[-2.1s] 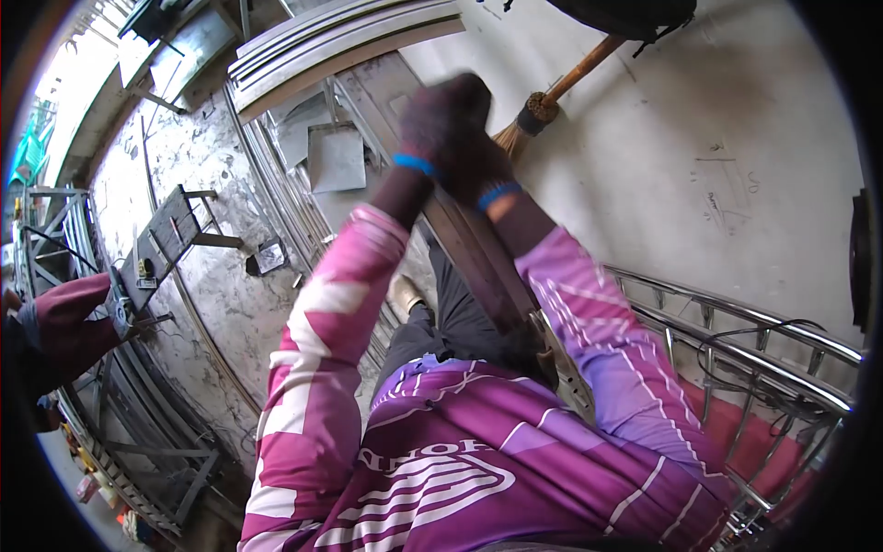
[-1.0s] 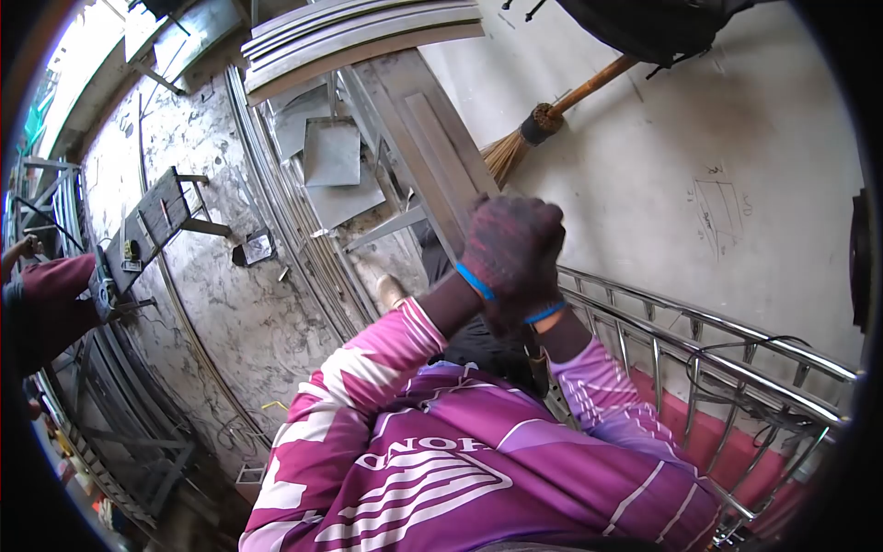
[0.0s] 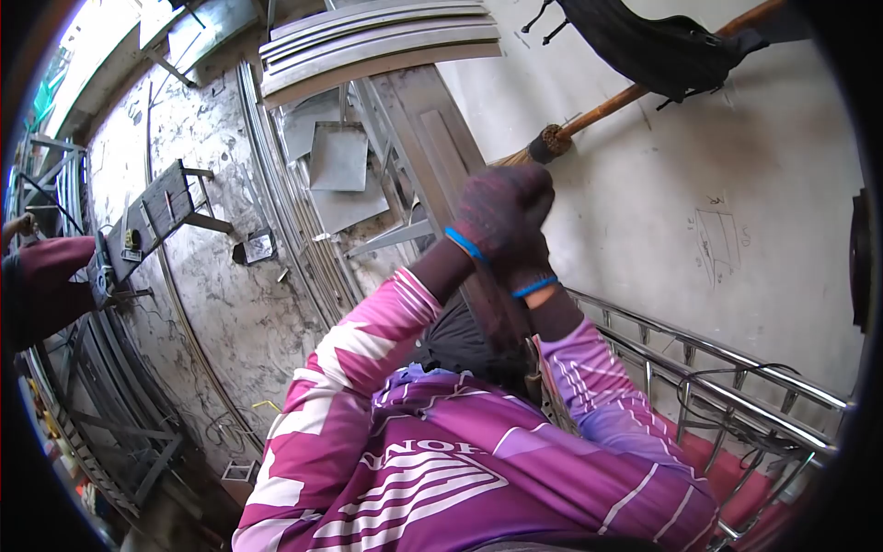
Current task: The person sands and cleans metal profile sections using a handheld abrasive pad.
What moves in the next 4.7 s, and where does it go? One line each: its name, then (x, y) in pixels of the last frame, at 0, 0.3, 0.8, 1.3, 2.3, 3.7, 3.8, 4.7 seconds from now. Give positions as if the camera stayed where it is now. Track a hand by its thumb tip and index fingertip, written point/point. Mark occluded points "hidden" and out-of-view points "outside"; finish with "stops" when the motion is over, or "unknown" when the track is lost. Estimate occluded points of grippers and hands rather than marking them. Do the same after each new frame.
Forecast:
left hand: (543, 197)/(539, 188) (489, 55)/(484, 56) (567, 262)/(554, 258) (493, 82)/(485, 81) (500, 116)/(495, 104) (548, 203)/(548, 194) (514, 127)/(512, 120) (528, 159)/(525, 148)
right hand: (457, 207)/(459, 175) (425, 115)/(440, 100) (520, 256)/(511, 233) (432, 131)/(442, 118) (434, 155)/(443, 136) (470, 223)/(480, 202) (445, 176)/(455, 159) (454, 197)/(462, 176)

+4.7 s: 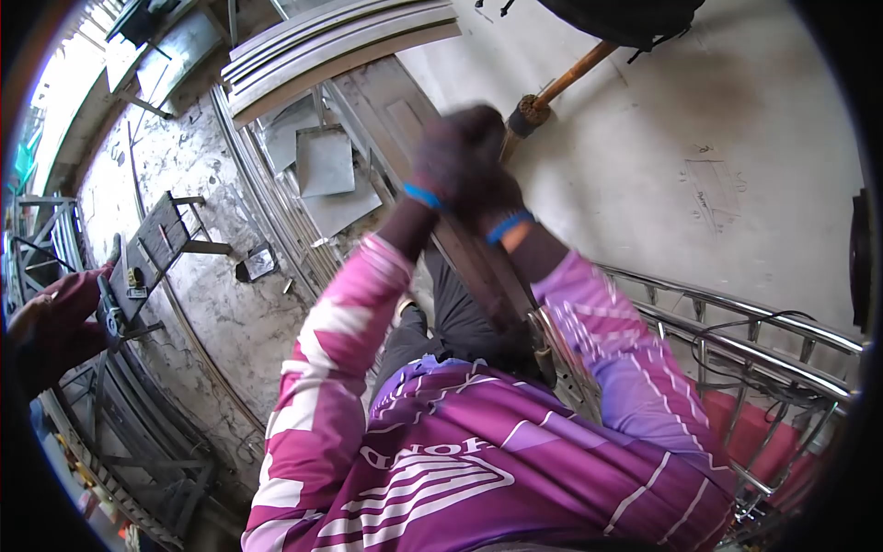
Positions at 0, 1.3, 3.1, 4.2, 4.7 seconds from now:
left hand: (501, 133)/(497, 123) (473, 85)/(466, 82) (462, 80)/(455, 69) (479, 115)/(477, 100) (484, 130)/(473, 109)
right hand: (437, 183)/(443, 161) (411, 145)/(414, 122) (386, 98)/(383, 86) (398, 149)/(405, 109) (400, 176)/(392, 136)

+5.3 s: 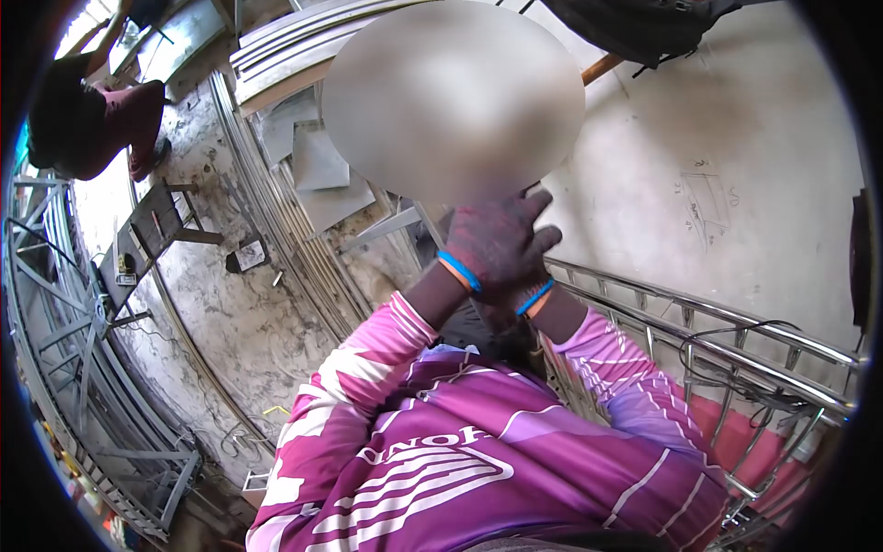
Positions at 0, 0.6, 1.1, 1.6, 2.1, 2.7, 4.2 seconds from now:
left hand: (552, 232)/(543, 193) (546, 201)/(531, 136) (514, 133)/(492, 73) (544, 227)/(536, 160) (545, 223)/(535, 160) (508, 125)/(492, 76) (508, 118)/(476, 64)
right hand: (445, 247)/(443, 199) (435, 208)/(443, 155) (403, 168)/(407, 119) (444, 230)/(449, 176) (424, 204)/(431, 150) (409, 157)/(416, 104) (396, 158)/(400, 107)

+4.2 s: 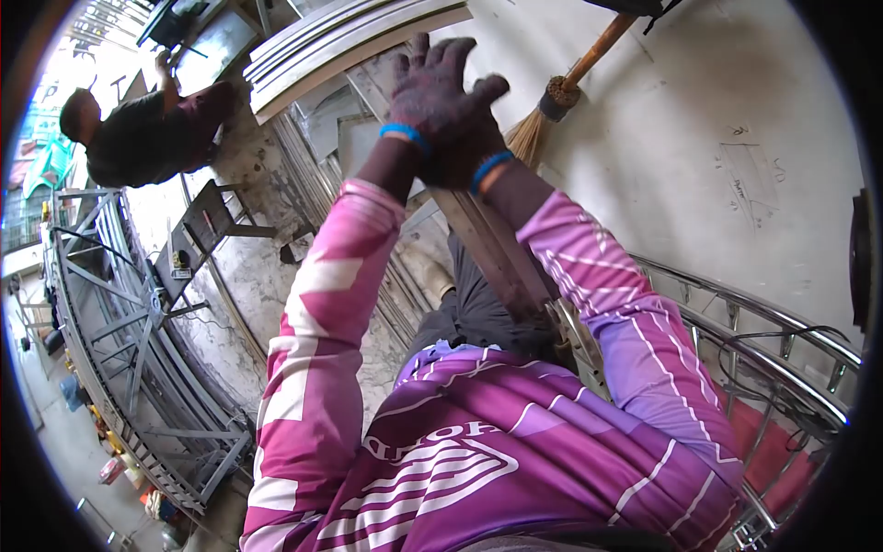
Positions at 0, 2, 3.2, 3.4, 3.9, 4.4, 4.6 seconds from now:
left hand: (508, 94)/(472, 43) (557, 202)/(542, 140) (511, 121)/(490, 77) (499, 102)/(476, 58) (536, 163)/(519, 112) (546, 185)/(530, 134) (563, 217)/(552, 166)
right hand: (405, 147)/(405, 96) (542, 168)/(508, 117) (427, 166)/(426, 118) (416, 151)/(417, 105) (451, 190)/(447, 144) (448, 187)/(442, 141) (453, 211)/(449, 164)

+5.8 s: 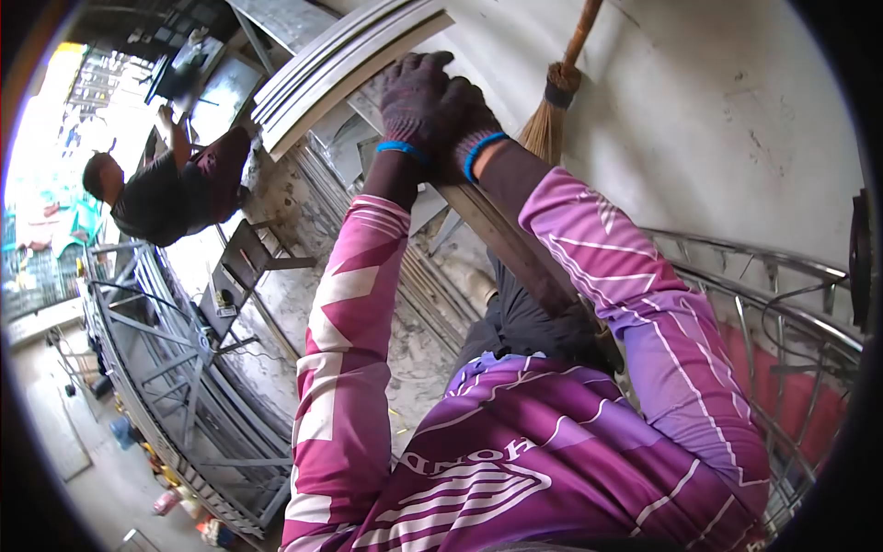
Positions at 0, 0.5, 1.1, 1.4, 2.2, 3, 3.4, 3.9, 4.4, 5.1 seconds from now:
gray rectangular abrasive pad: hidden hidden (534, 190) (592, 189) (528, 237) (516, 213) (476, 166) (479, 176) (484, 186) (478, 178)
left hand: (470, 88)/(455, 62) (570, 190)/(549, 148) (411, 244)/(402, 222) (481, 285)/(470, 258) (494, 207)/(425, 174) (476, 174)/(407, 145) (437, 129)/(372, 116) (443, 138)/(378, 120) (450, 140)/(384, 120) (455, 139)/(375, 129)
right hand: (419, 154)/(411, 106) (499, 230)/(494, 177) (530, 204)/(529, 148) (615, 171)/(578, 143) (522, 217)/(517, 177) (487, 167)/(482, 132) (443, 126)/(433, 99) (455, 126)/(448, 99) (460, 131)/(454, 100) (464, 134)/(466, 108)

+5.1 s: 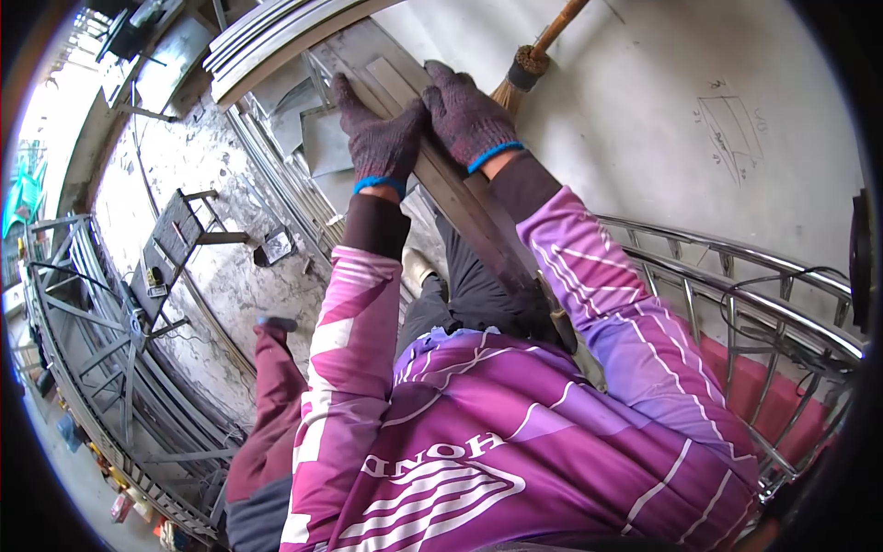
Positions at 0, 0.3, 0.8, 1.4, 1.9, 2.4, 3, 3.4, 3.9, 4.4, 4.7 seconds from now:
gray rectangular abrasive pad: (440, 145) (461, 182) (466, 195) (476, 203) hidden hidden hidden hidden hidden hidden hidden
left hand: (423, 102)/(336, 85) (441, 132)/(351, 107) (444, 149)/(359, 114) (450, 154)/(369, 120) (438, 145)/(358, 114) (370, 58)/(290, 53) (437, 137)/(352, 109) (403, 95)/(318, 77) (421, 114)/(334, 90) (452, 163)/(372, 130) (438, 139)/(354, 110)
right hand: (432, 98)/(436, 73) (450, 125)/(455, 94) (453, 138)/(466, 108) (467, 157)/(466, 103) (455, 146)/(445, 104) (377, 60)/(372, 29) (453, 139)/(437, 94) (413, 99)/(404, 62) (429, 117)/(418, 74) (467, 163)/(452, 119) (453, 144)/(436, 100)

